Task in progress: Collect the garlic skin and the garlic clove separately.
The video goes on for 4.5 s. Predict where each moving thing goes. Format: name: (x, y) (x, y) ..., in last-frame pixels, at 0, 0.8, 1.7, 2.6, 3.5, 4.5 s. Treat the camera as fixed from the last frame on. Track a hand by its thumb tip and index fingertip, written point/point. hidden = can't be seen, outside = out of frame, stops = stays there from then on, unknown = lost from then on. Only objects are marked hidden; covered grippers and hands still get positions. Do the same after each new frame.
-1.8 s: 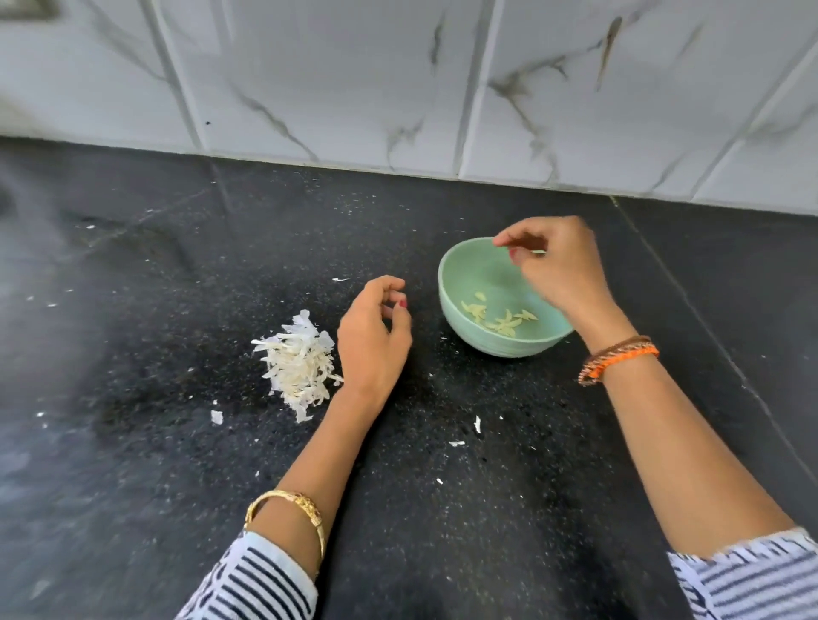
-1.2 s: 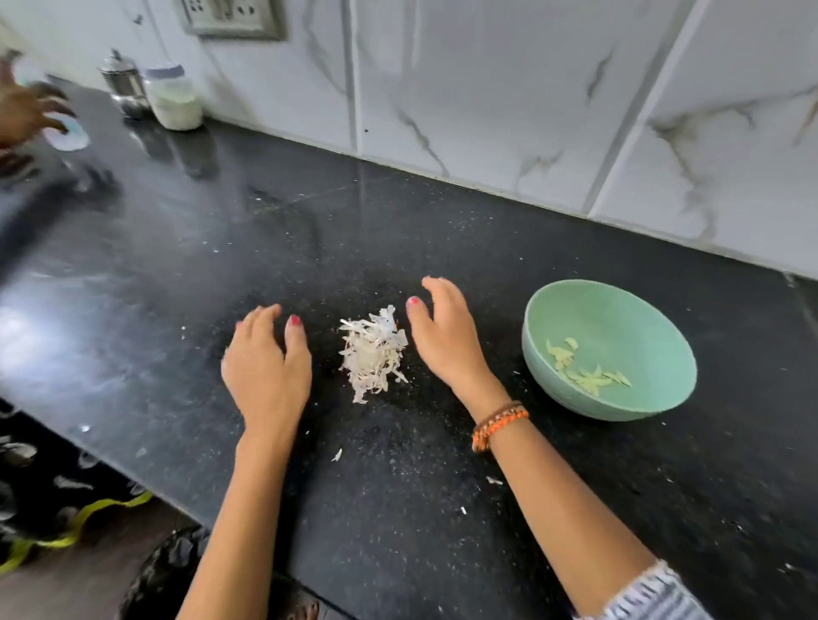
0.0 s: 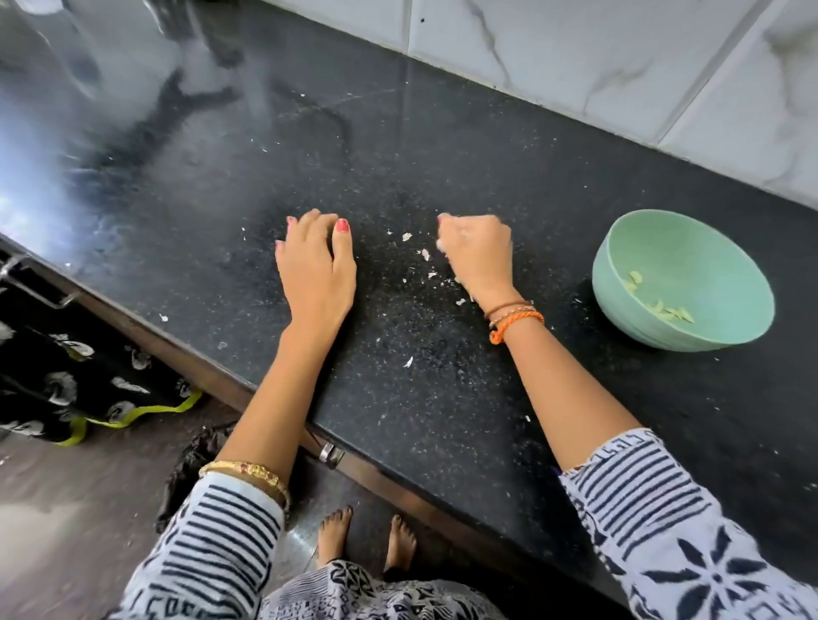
pile of white garlic skins: hidden (653, 257) (750, 309) (644, 325) (704, 346) (765, 353)
small bunch of garlic skin scraps: (428, 262) (510, 283) (595, 357) hidden hidden (553, 446)
left hand: (338, 217)/(341, 228) (492, 214)/(488, 211) (592, 334)/(582, 311) (548, 339)/(503, 358) (662, 436)/(619, 347) (631, 402)/(620, 338)
right hand: (441, 216)/(442, 257) (635, 186)/(661, 226) (741, 223)/(763, 271) (622, 251)/(647, 293) (683, 262)/(708, 308) (748, 267)/(769, 309)

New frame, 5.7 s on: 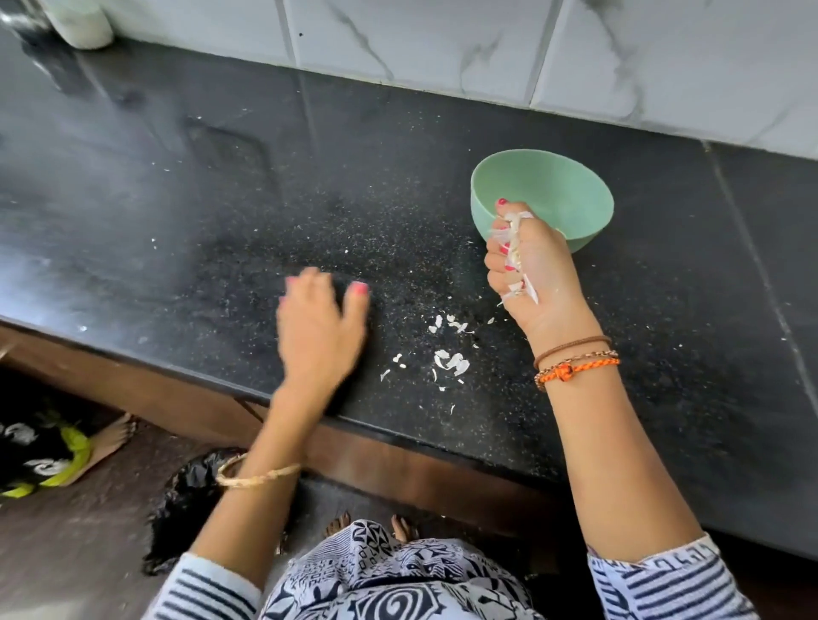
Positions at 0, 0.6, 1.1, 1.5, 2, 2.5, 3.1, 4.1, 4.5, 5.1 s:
pile of white garlic skins: (514, 256) (523, 255) (543, 266) (531, 267) (484, 271) (228, 380) (205, 489) (237, 516) stops
small bunch of garlic skin scraps: (447, 355) (447, 355) hidden hidden hidden hidden (148, 549) (198, 526) hidden hidden
left hand: (359, 283)/(327, 291) (478, 399)/(420, 290) (515, 288)/(510, 282) (508, 291)/(484, 288) (427, 348)/(382, 376) (112, 446)/(121, 492) (132, 535)/(126, 541) (191, 535)/(186, 528) (185, 532)/(185, 527) (200, 529)/(200, 530)
right hand: (491, 207)/(512, 229) (500, 204)/(520, 229) (522, 210)/(534, 232) (508, 211)/(525, 235) (454, 222)/(478, 244) (153, 353)/(155, 367) (167, 489)/(167, 498) (200, 500)/(207, 493) (195, 502)/(212, 503) (207, 493)/(222, 508)

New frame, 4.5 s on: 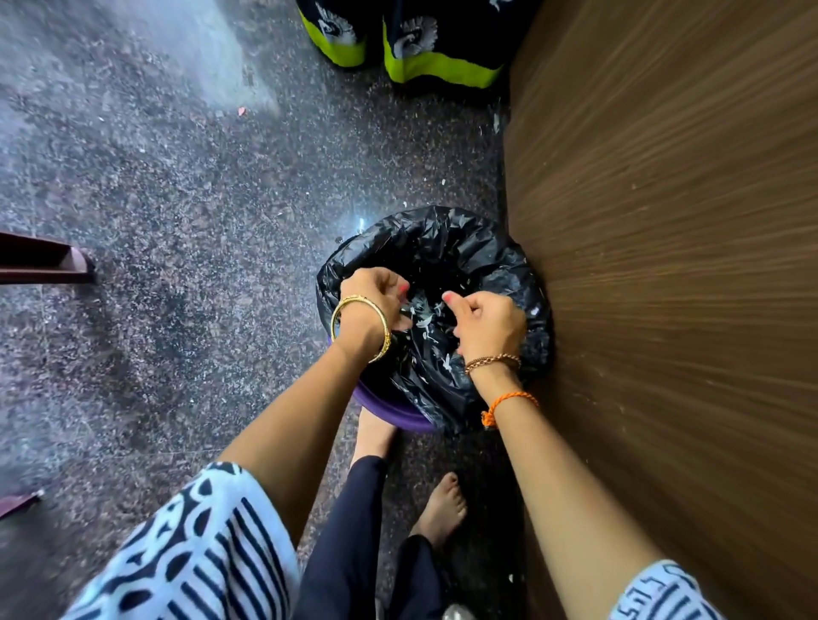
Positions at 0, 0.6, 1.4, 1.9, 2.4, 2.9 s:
left hand: (395, 291)/(405, 294) (411, 322)/(406, 318) (394, 444)/(443, 451) unknown
right hand: (447, 287)/(457, 324) (470, 306)/(452, 341) unknown

